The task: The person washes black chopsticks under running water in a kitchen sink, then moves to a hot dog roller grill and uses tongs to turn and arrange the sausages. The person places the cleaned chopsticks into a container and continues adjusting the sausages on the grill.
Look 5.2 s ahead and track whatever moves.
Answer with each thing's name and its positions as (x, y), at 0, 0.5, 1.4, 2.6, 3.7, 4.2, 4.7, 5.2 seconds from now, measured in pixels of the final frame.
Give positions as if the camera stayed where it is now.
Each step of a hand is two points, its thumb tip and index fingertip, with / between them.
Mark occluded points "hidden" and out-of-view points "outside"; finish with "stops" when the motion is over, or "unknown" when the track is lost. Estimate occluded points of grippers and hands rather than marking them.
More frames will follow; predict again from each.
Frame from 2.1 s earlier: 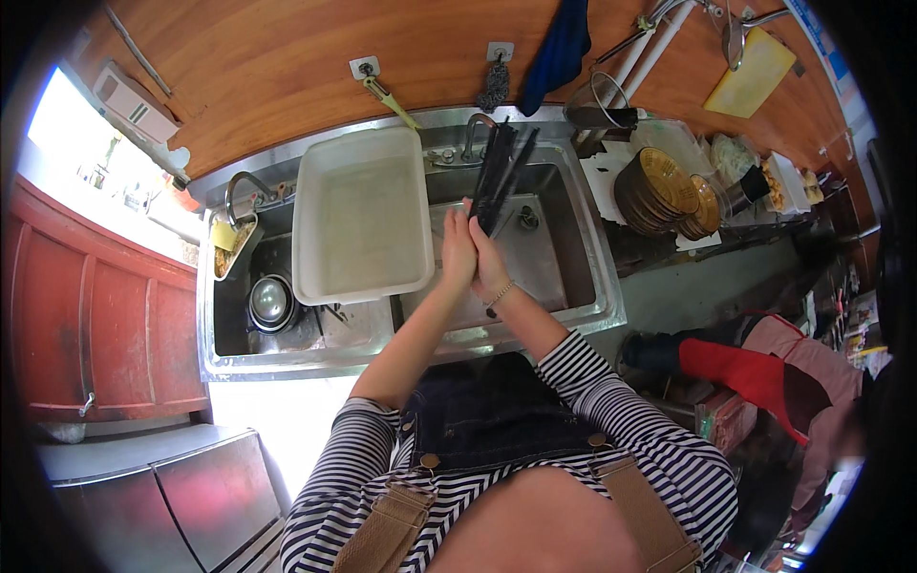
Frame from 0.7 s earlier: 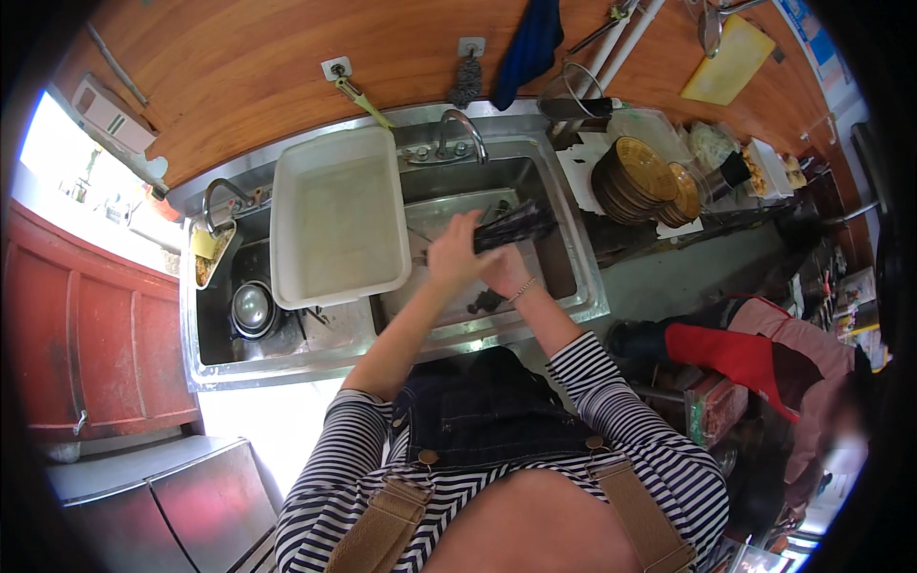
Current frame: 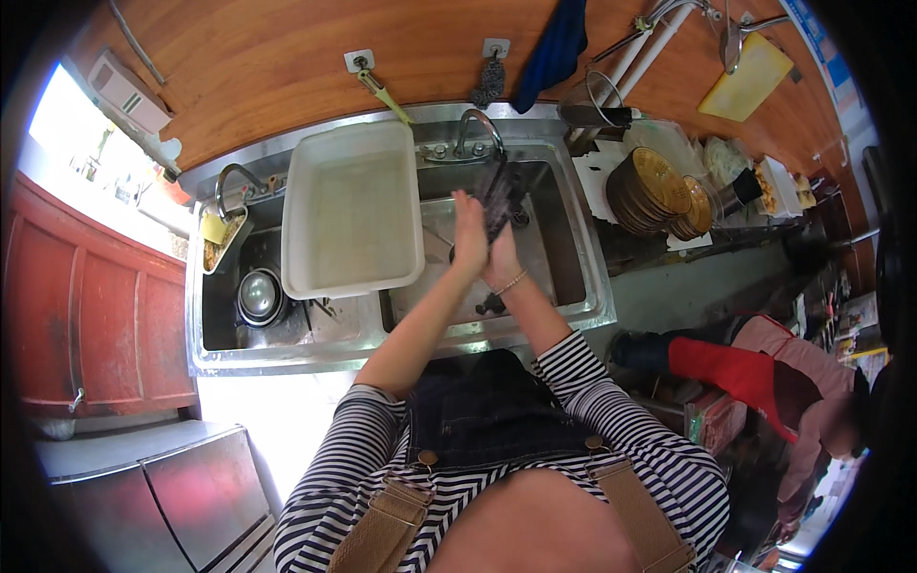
bundle of black chopsticks: (490, 212) (492, 207) (477, 179) (467, 171) (493, 142) (499, 165) (470, 166) (484, 164)
left hand: (476, 203)/(469, 193) (490, 213)/(480, 194) (468, 203)/(457, 185) (436, 198)/(449, 187) (470, 186)/(464, 167) (444, 192)/(454, 178) (449, 170)/(452, 162) (458, 176)/(456, 165)
right hand: (493, 209)/(474, 196) (501, 177)/(489, 179) (480, 207)/(457, 199) (452, 208)/(443, 199) (474, 169)/(469, 167) (468, 188)/(459, 197) (477, 197)/(455, 183) (468, 194)/(459, 175)

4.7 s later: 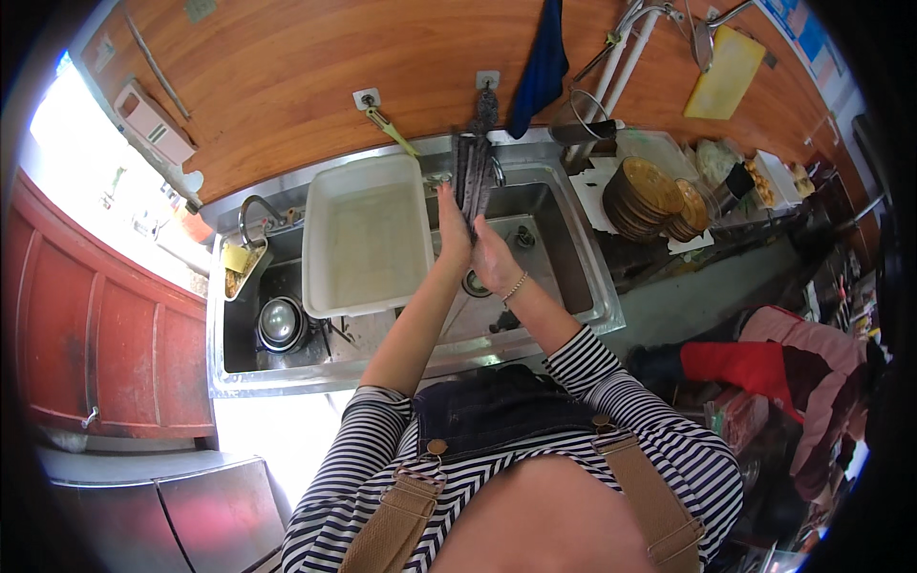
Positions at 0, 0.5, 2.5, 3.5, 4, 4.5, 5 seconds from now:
bundle of black chopsticks: (471, 186) (484, 184) (490, 219) (498, 216) (494, 227) (503, 219) (523, 208)
left hand: (453, 191)/(455, 186) (461, 196)/(459, 189) (449, 240)/(455, 227) (478, 224)/(461, 219) (491, 249)/(481, 241) (472, 240)/(475, 235) (505, 241)/(492, 222)
right hand: (478, 211)/(459, 202) (470, 210)/(462, 195) (464, 225)/(462, 237) (490, 229)/(465, 223) (493, 234)/(477, 235) (486, 242)/(473, 238) (510, 238)/(491, 230)

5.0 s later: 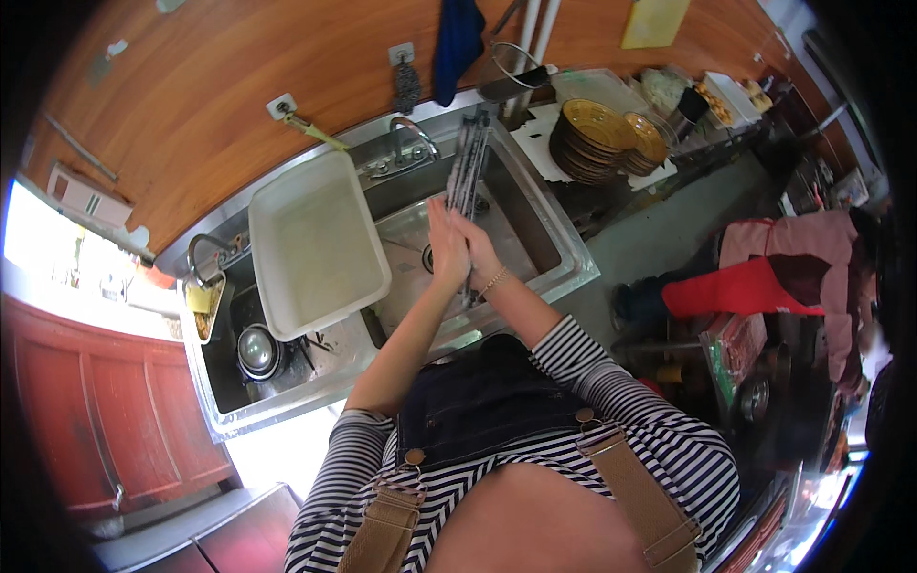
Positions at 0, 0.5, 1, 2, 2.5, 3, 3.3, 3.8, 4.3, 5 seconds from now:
bundle of black chopsticks: (463, 179) (501, 215) (478, 264) (446, 200) (466, 229) (436, 196) (455, 187) (435, 196) (430, 222) (443, 228)
left hand: (452, 216)/(436, 199) (434, 248)/(444, 233) (465, 241)/(471, 222) (434, 224)/(431, 220) (393, 203)/(392, 200) (405, 195)/(394, 201) (443, 193)/(440, 202) (430, 202)/(418, 204) (404, 235)/(411, 235) (455, 264)/(440, 262)
right hand: (454, 214)/(434, 210) (494, 192)/(490, 211) (462, 254)/(462, 267) (447, 214)/(422, 215) (462, 205)/(462, 213) (428, 180)/(423, 185) (459, 172)/(439, 178) (437, 185)/(424, 192) (422, 206)/(427, 217) (436, 177)/(430, 183)

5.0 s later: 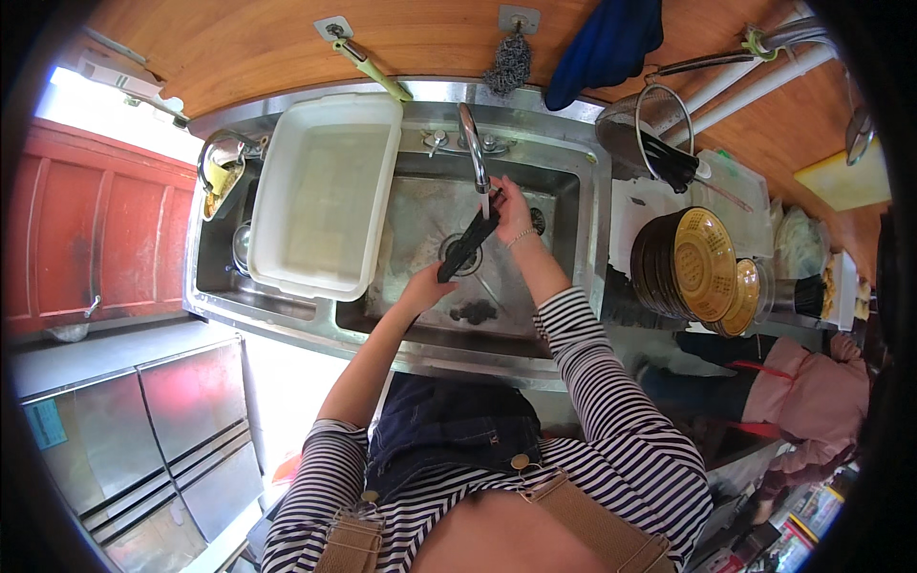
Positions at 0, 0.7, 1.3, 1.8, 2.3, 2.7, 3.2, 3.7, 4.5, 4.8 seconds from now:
bundle of black chopsticks: (470, 241) (478, 229) (475, 223) (503, 208) (485, 191) (496, 195) (485, 214) (520, 243) (480, 218) (509, 226)
left hand: (457, 287)/(447, 271) (471, 256)/(460, 239) (469, 189)/(467, 187) (489, 193)/(482, 193) (464, 182)/(483, 193) (470, 184)/(486, 198) (494, 204)/(494, 208) (512, 192)/(520, 201) (413, 237)/(429, 240) (468, 244)/(471, 245)
right hand: (498, 178)/(488, 180) (483, 198)/(480, 203) (486, 201)/(474, 195) (503, 205)/(483, 200) (484, 193)/(472, 194) (496, 196)/(479, 194) (493, 195)/(484, 199) (528, 216)/(520, 230) (491, 187)/(484, 195) (503, 204)/(503, 221)

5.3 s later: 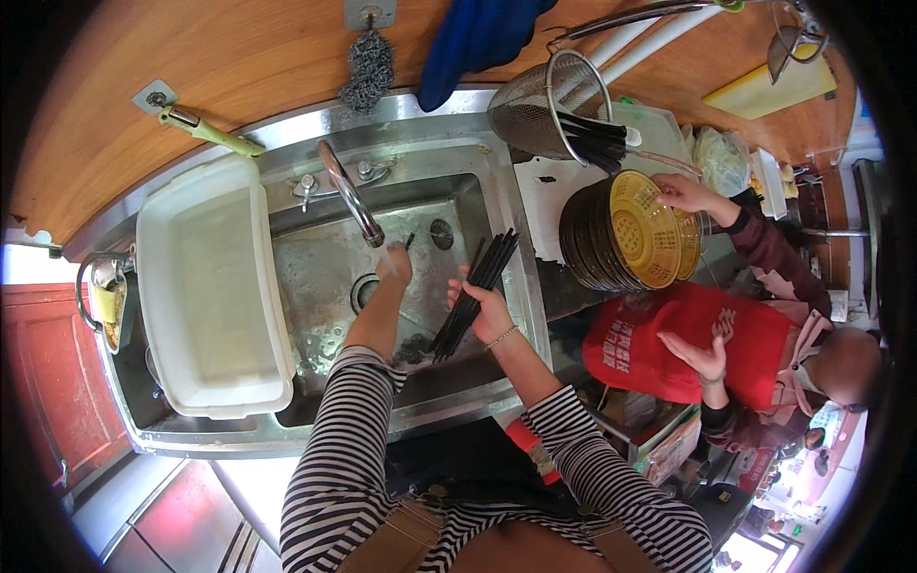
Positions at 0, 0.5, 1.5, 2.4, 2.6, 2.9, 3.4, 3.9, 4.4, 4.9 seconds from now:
bundle of black chopsticks: (473, 295) (427, 288) (389, 231) (372, 233) (384, 250) (387, 254) (405, 229) (401, 223) (392, 251) (415, 294)
left hand: (405, 253)/(399, 250) (399, 271)/(407, 264) (379, 231)/(373, 225) (388, 246)/(374, 229) (375, 260)/(371, 241) (335, 284)/(349, 271) (381, 230)/(380, 231) (392, 233)/(373, 229) (347, 292)/(347, 282) (370, 278)/(379, 251)
right hand: (466, 280)/(460, 270) (419, 265)/(413, 267) (386, 228)/(362, 233) (369, 245)/(353, 246) (375, 228)/(365, 229) (379, 229)/(378, 234) (402, 233)/(373, 232) (400, 228)/(367, 229) (387, 223)/(382, 233) (390, 285)/(390, 298)

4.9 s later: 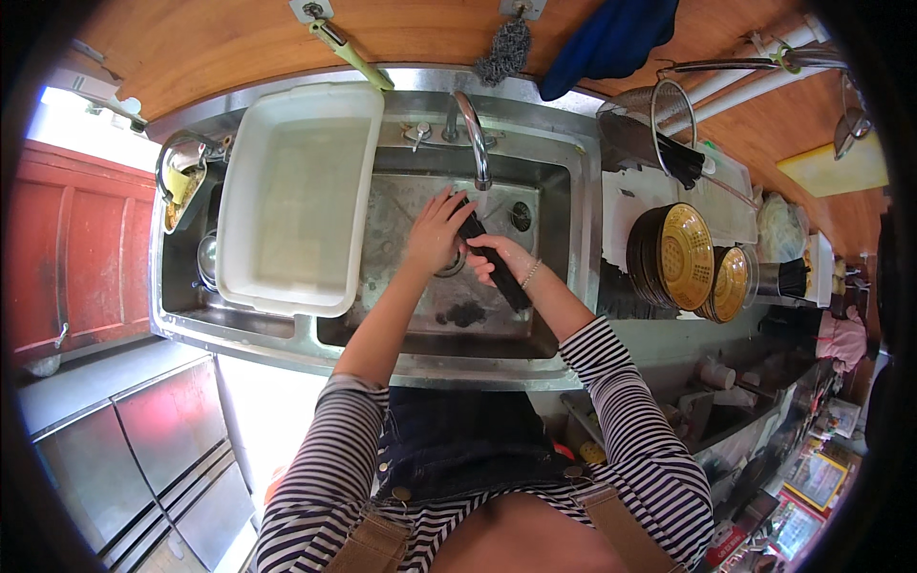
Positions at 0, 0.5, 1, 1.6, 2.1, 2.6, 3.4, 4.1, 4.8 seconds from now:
bundle of black chopsticks: (490, 255) (510, 236) (487, 207) (458, 224) (493, 195) (475, 206) (493, 214) (556, 270) (792, 337)
left hand: (452, 230)/(470, 207) (459, 229)/(471, 204) (463, 232)/(449, 224) (457, 230)/(438, 229) (486, 185)/(465, 187) (448, 187)/(436, 181) (408, 136)/(401, 136) (424, 288)/(422, 273) (400, 319)/(397, 312)
right hand: (471, 239)/(468, 251) (483, 222)/(484, 229) (509, 183)/(481, 200) (460, 192)/(449, 189) (512, 194)/(478, 185) (476, 181)/(465, 184) (496, 183)/(486, 185) (575, 245)/(558, 251) (802, 339)/(795, 331)

